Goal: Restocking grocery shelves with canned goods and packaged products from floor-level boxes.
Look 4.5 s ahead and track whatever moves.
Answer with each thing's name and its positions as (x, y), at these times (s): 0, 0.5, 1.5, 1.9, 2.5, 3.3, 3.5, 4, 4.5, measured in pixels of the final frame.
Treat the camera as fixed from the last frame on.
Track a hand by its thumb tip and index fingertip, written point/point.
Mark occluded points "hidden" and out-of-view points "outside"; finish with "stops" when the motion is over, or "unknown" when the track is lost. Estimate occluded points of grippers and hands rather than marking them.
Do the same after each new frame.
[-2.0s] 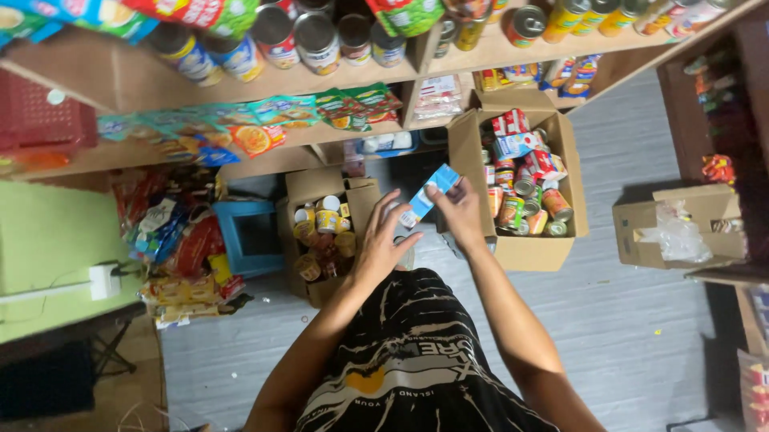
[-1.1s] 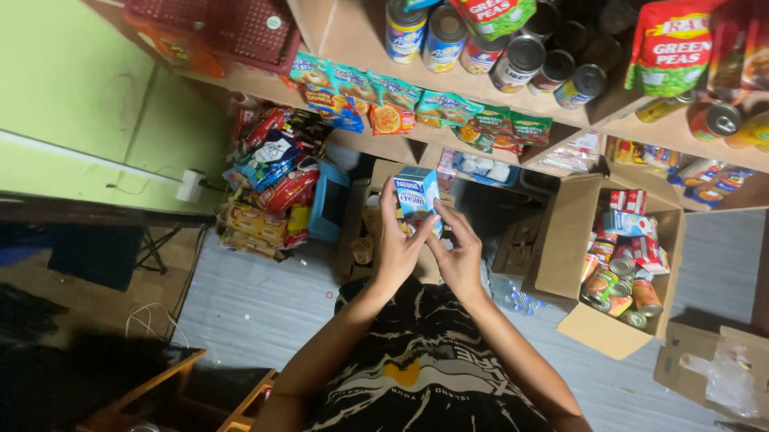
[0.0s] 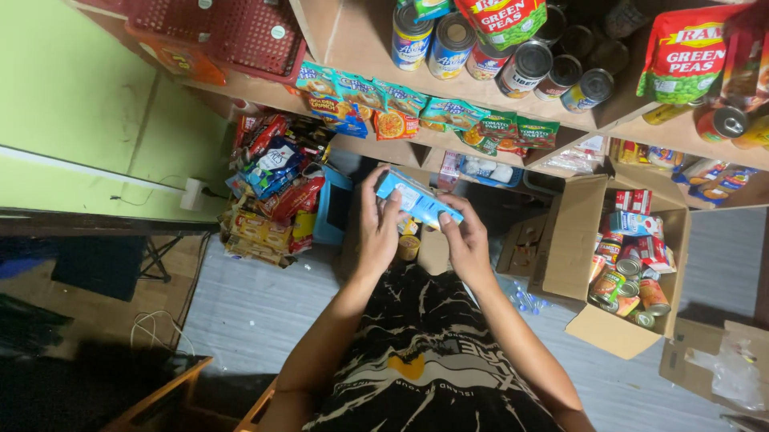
blue and white cream carton: (417, 200) (426, 195) (359, 29) (348, 18) hidden hidden hidden hidden hidden
left hand: (396, 196)/(384, 170) (415, 208)/(397, 164) (354, 40)/(362, 1) (343, 12)/outside outside outside outside (392, 109)/(386, 80) (491, 260)/(494, 235)
right hand: (442, 217)/(439, 201) (451, 209)/(446, 188) (433, 219)/(439, 190) (437, 217)/(442, 191) (436, 225)/(441, 201) (436, 225)/(441, 203) (441, 223)/(446, 203) (466, 232)/(471, 216) (518, 260)/(522, 249)

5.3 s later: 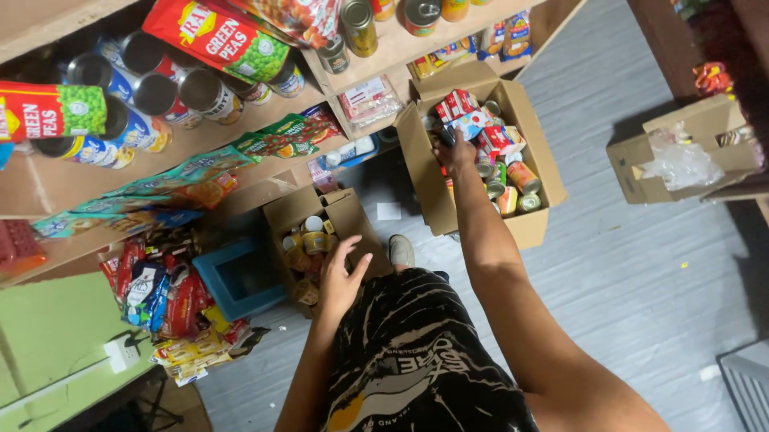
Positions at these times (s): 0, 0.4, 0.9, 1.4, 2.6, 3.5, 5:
blue and white cream carton: (466, 126) (465, 131) (408, 177) (288, 282) (202, 300) (59, 164) (83, 144)
left hand: (369, 256)/(358, 236) (366, 256)/(355, 238) (352, 267)/(340, 245) (304, 297)/(277, 264) (238, 308)/(189, 300) (100, 163)/(45, 169) (106, 138)/(100, 149)
right hand: (456, 125)/(447, 133) (460, 133)/(457, 139) (424, 194)/(424, 186) (293, 276)/(289, 260) (223, 311)/(218, 284) (256, 284)/(250, 257) (270, 281)/(267, 260)

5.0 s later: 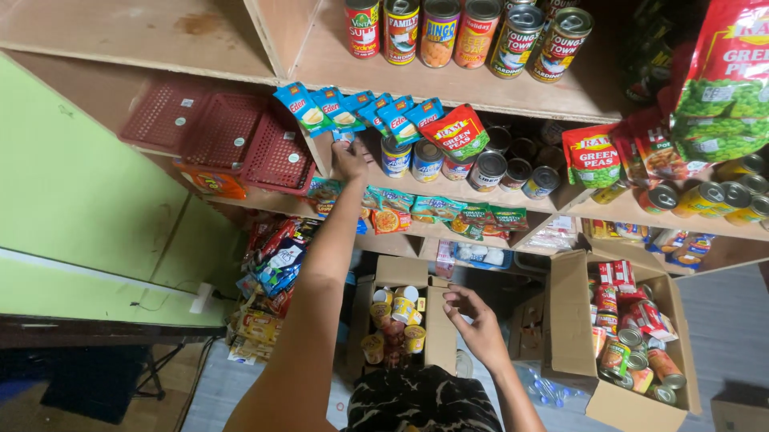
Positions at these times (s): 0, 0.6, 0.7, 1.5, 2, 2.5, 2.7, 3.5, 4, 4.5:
red and white Alaska carton: (649, 319) (649, 319) (649, 319) (649, 319) (649, 319) (649, 319) (649, 319) (650, 312) (673, 317) (571, 321)
left hand: (357, 138)/(347, 142) (391, 210)/(383, 203) (402, 243)/(396, 237) (516, 377)/(511, 354) (509, 417)/(507, 390) (554, 425)/(550, 397) (587, 415)/(581, 388) (642, 397)/(631, 372) (616, 369)/(604, 344) (590, 333)/(569, 306)
right hand: (447, 308)/(450, 289) (472, 315)/(474, 299) (476, 318)/(478, 302) (534, 387)/(539, 369) (527, 430)/(531, 409) outside/(571, 418) outside/(599, 414) (650, 329)/(657, 298) (666, 335)/(689, 316) (573, 342)/(591, 308)

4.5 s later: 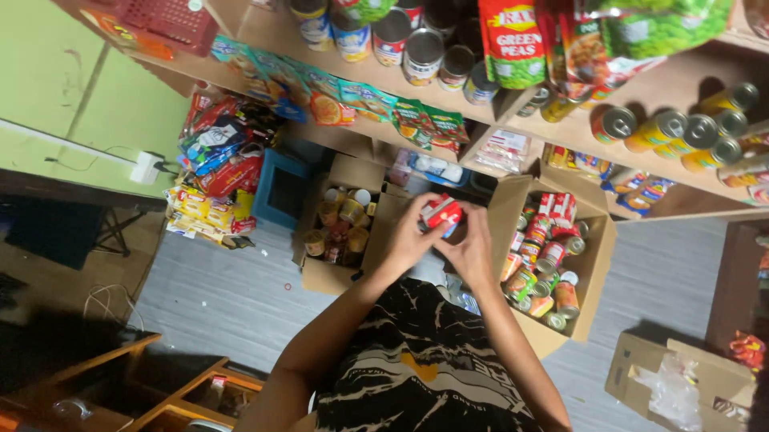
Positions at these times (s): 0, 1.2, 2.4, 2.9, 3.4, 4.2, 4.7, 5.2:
red and white Alaska carton: (441, 215) (267, 23) hidden hidden hidden hidden hidden hidden
left hand: (450, 227)/(439, 198) (269, 34)/(252, 0) outside unknown
right hand: (435, 234)/(460, 203) (382, 193)/(385, 168) (392, 197)/(393, 177) (400, 195)/(402, 175) (399, 196)/(401, 176) (384, 194)/(384, 177) (387, 196)/(387, 178) (427, 210)/(432, 192)

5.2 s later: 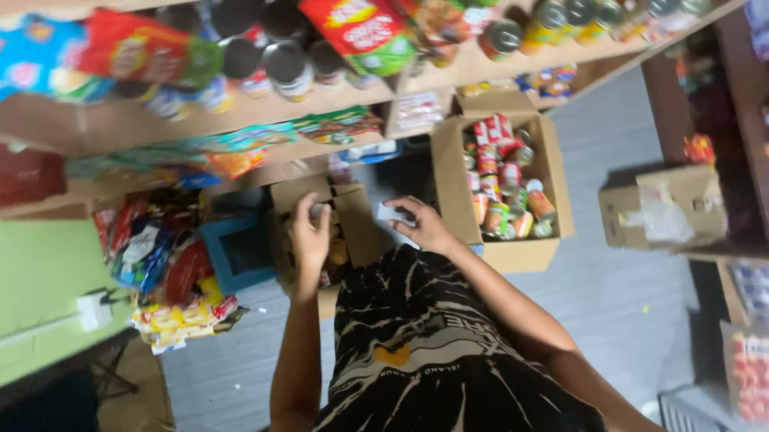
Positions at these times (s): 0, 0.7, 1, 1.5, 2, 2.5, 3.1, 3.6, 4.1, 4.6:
red and white Alaska carton: (499, 128) (499, 128) (499, 128) (493, 124) (498, 132) (526, 143) (466, 184) (396, 203) (350, 231) (229, 183)
left hand: (326, 205)/(311, 192) (467, 228)/(461, 209) (480, 229)/(472, 210) (466, 230)/(451, 213) (470, 227)/(455, 209) (467, 226)/(455, 208) (480, 217)/(458, 180) (405, 214)/(377, 193) (343, 234)/(331, 222) (249, 188)/(191, 178)
right hand: (391, 223)/(386, 204) (493, 216)/(495, 204) (506, 172)/(512, 147) (493, 143)/(503, 105) (500, 150)/(507, 115) (523, 156)/(539, 133) (463, 190)/(475, 174) (417, 218)/(406, 194) (357, 254)/(349, 226) (348, 248)/(338, 224)

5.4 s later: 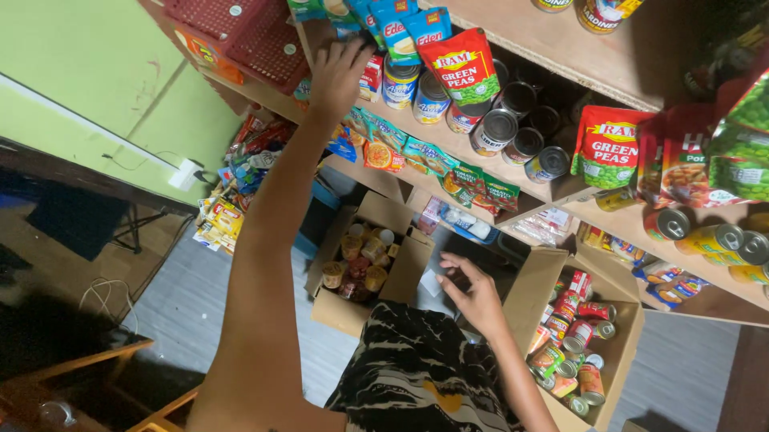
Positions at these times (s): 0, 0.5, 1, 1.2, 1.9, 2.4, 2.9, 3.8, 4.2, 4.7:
red and white Alaska carton: (370, 77) (388, 69) hidden hidden hidden hidden hidden hidden hidden hidden
red and white Alaska carton: (579, 283) (579, 283) (579, 283) (579, 283) (579, 283) (579, 283) (589, 268) (579, 282) (510, 297) (396, 205)
left hand: (352, 71)/(367, 45) (399, 18)/(377, 4) (399, 12)/outside (402, 31)/(395, 10) (402, 135)/(391, 112) (534, 320)/(534, 294) (588, 292)/(591, 270) (568, 283)/(569, 279) (499, 293)/(493, 259) (411, 221)/(375, 187)
right hand: (439, 279)/(443, 256) (441, 280)/(445, 259) (446, 277)/(450, 258) (447, 282)/(452, 263) (501, 304)/(511, 291) (548, 359)/(557, 348) (576, 385)/(582, 374) (592, 362)/(602, 351) (519, 311)/(525, 292) (422, 265)/(436, 237)

